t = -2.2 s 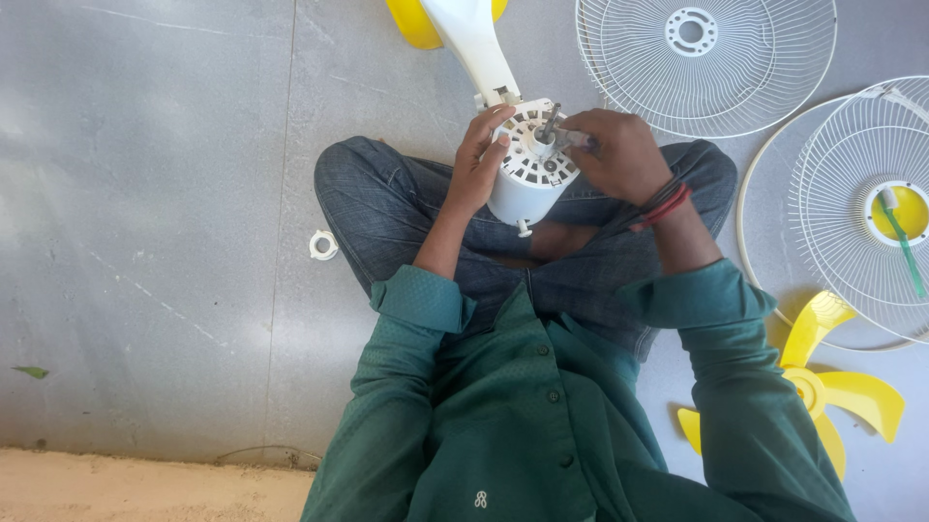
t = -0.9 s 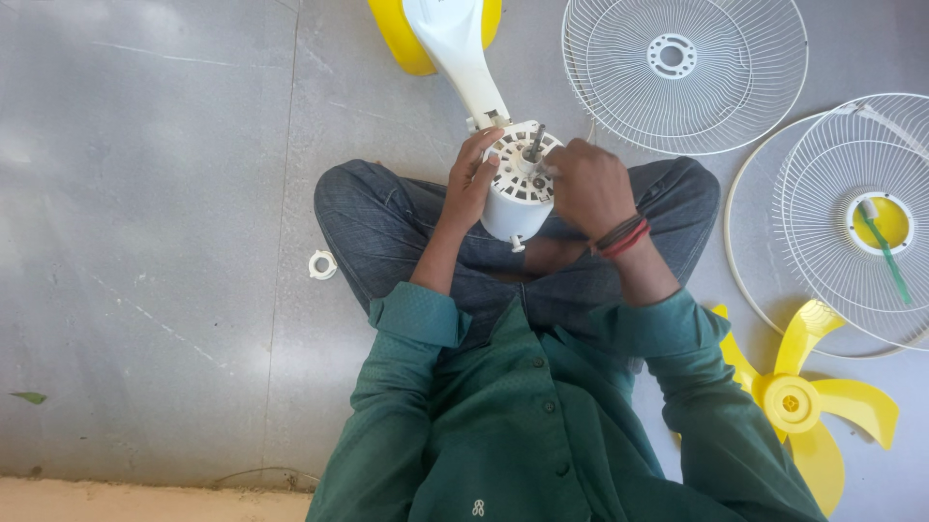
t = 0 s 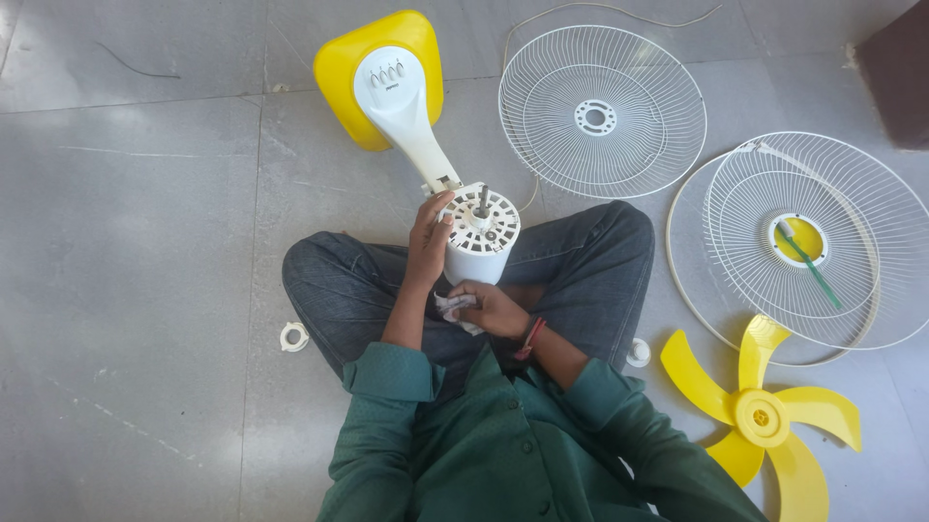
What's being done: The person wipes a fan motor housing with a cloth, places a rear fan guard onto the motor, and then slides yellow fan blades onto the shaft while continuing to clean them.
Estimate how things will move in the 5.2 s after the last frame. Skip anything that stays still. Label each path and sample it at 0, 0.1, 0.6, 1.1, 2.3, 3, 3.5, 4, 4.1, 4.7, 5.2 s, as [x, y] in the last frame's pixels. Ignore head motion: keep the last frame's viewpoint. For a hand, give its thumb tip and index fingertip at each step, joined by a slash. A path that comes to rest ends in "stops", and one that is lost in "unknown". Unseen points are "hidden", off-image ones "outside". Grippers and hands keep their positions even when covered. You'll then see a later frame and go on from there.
small checked cleaning cloth: [457, 307] [455, 312] [458, 310] [469, 307] [487, 284] [491, 277] [465, 267] [476, 208] [479, 209] [460, 191] [444, 232]
left hand: [449, 220]/[452, 196] [449, 220]/[453, 195] [452, 222]/[456, 198] [453, 221]/[459, 197] [463, 278]/[447, 247] [462, 295]/[461, 295] [451, 275]/[456, 264] [480, 237]/[482, 217] [481, 241]/[481, 223] [463, 216]/[457, 193] [436, 232]/[451, 233]
right hand: [453, 313]/[446, 302] [452, 321]/[446, 308] [460, 321]/[454, 305] [481, 310]/[470, 302] [485, 289]/[480, 275] [519, 265]/[524, 266] [520, 275]/[517, 264] [510, 281]/[508, 278] [510, 281]/[508, 278] [507, 280]/[505, 280] [512, 274]/[512, 272]

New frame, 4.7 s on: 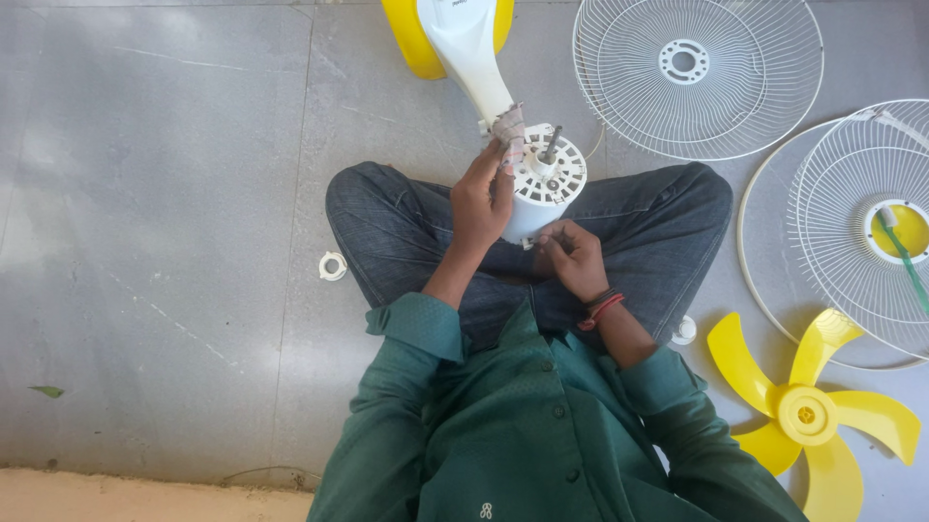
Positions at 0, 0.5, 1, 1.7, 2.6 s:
white fan motor unit with yellow base: [541, 167] [537, 167] [532, 166] [533, 178] [501, 142]
small checked cleaning cloth: [508, 135] [483, 178] [488, 218] [567, 260] [550, 272]
left hand: [508, 164]/[504, 137] [474, 178]/[490, 180] [468, 210]/[487, 211] [535, 221]/[524, 193] [514, 126]/[506, 127]
right hand: [544, 238]/[542, 238] [551, 233]/[551, 231] [557, 229]/[564, 213] [579, 238]/[568, 237] [546, 257]/[540, 254]

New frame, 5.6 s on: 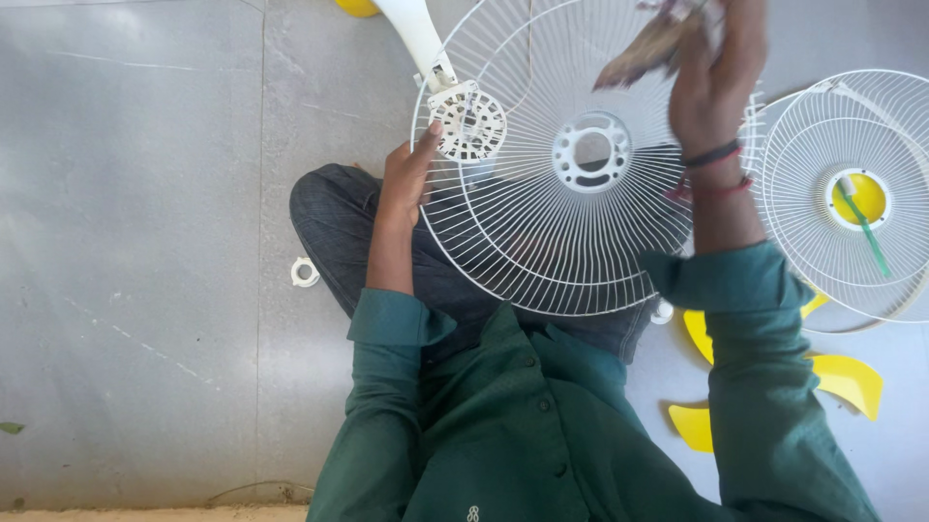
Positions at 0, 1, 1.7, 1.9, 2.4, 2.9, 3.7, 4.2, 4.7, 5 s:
small checked cleaning cloth: hidden [550, 150] [608, 173] [591, 161] [593, 156] [567, 152] [577, 142] [559, 143] [552, 144] [550, 159]
white wire rear fan guard: [591, 152] [564, 168] stops
left hand: [439, 126]/[444, 151] [430, 151]/[434, 173] [434, 153]/[437, 177] [433, 153]/[435, 177] [434, 152]/[437, 176] [439, 151]/[441, 174] [436, 151]/[437, 169] [434, 152]/[428, 164] [433, 151]/[434, 165] [439, 153]/[439, 173]

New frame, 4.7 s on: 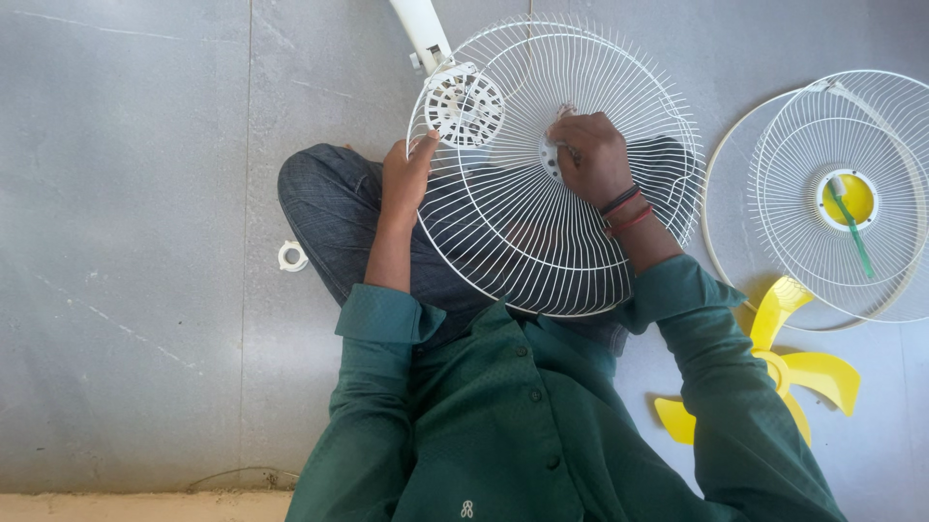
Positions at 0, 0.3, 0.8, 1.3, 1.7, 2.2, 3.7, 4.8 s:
small checked cleaning cloth: [560, 126] [557, 142] [557, 138] [556, 136] [562, 151] [561, 140] [557, 151] [562, 154]
right hand: [561, 145]/[552, 138] [565, 158]/[557, 154] [559, 153]/[556, 153] [560, 151]/[555, 146] [566, 162]/[560, 159] [565, 161]/[557, 153] [562, 158]/[551, 151] [566, 182]/[554, 180]

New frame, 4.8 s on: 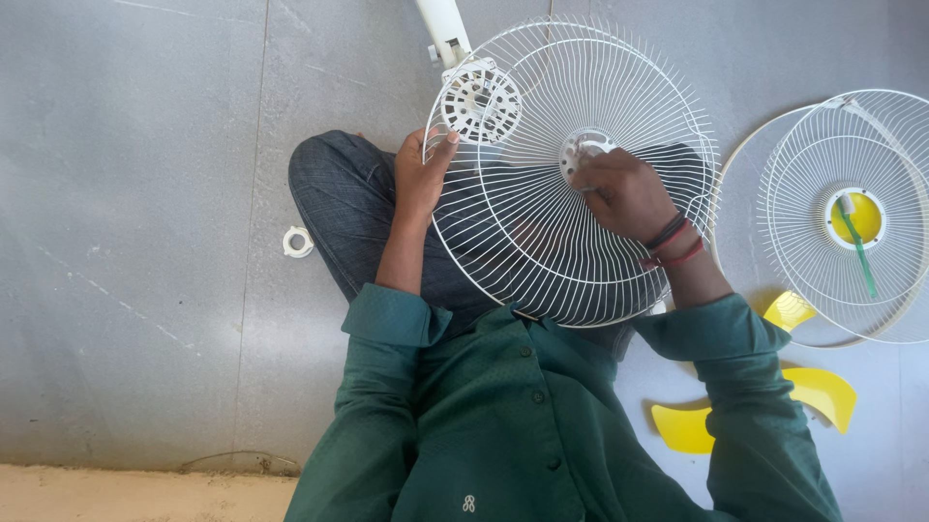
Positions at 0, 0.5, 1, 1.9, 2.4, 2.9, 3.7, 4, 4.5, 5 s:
small checked cleaning cloth: [585, 160] [591, 131] [591, 131] [594, 135] [578, 131] [596, 136] [609, 152] [609, 169] [603, 182] [572, 143]
white wire rear fan guard: [589, 160] [592, 162] [591, 163] [592, 165] [590, 165] [590, 162] [594, 166] [590, 173] [585, 168] [537, 140]
left hand: [455, 134]/[439, 133] [456, 134]/[440, 133] [455, 135]/[441, 133] [457, 136]/[444, 135] [455, 134]/[440, 133] [455, 135]/[441, 133] [457, 139]/[442, 137] [458, 142]/[441, 141] [440, 136]/[425, 127] [364, 96]/[360, 82]
right hand: [587, 188]/[575, 185] [600, 144]/[590, 140] [597, 146]/[589, 141] [593, 145]/[590, 118] [585, 153]/[587, 150] [603, 149]/[600, 135] [610, 165]/[606, 157] [607, 182]/[608, 179] [594, 185]/[598, 173] [568, 148]/[573, 132]

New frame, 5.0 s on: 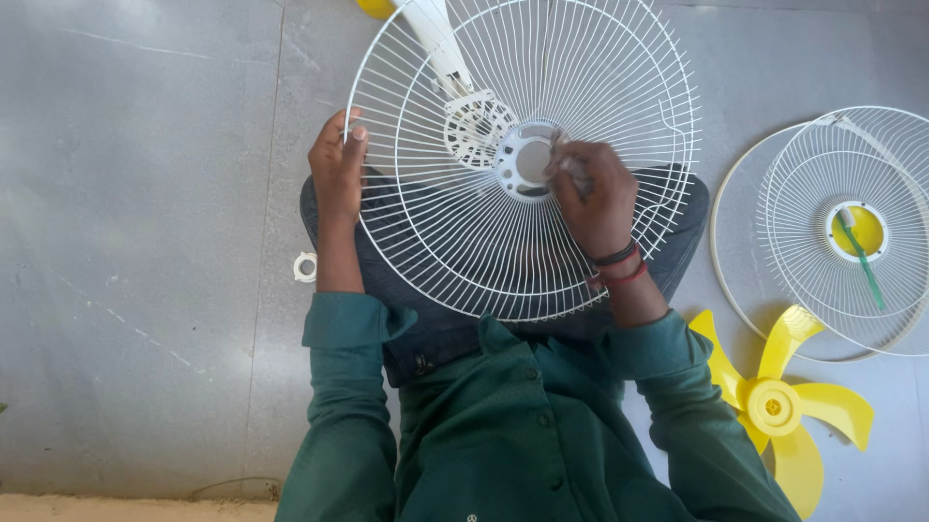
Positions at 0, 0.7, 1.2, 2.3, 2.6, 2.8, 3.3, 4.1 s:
small checked cleaning cloth: [563, 162] [545, 141] [539, 135] [499, 163] [501, 176] [504, 173] [497, 157] [516, 130]
right hand: [559, 167]/[563, 152] [546, 155]/[544, 145] [546, 159]/[539, 145] [517, 182]/[502, 175] [522, 189]/[510, 186] [523, 189]/[511, 186] [511, 169]/[501, 162] [529, 154]/[515, 142]

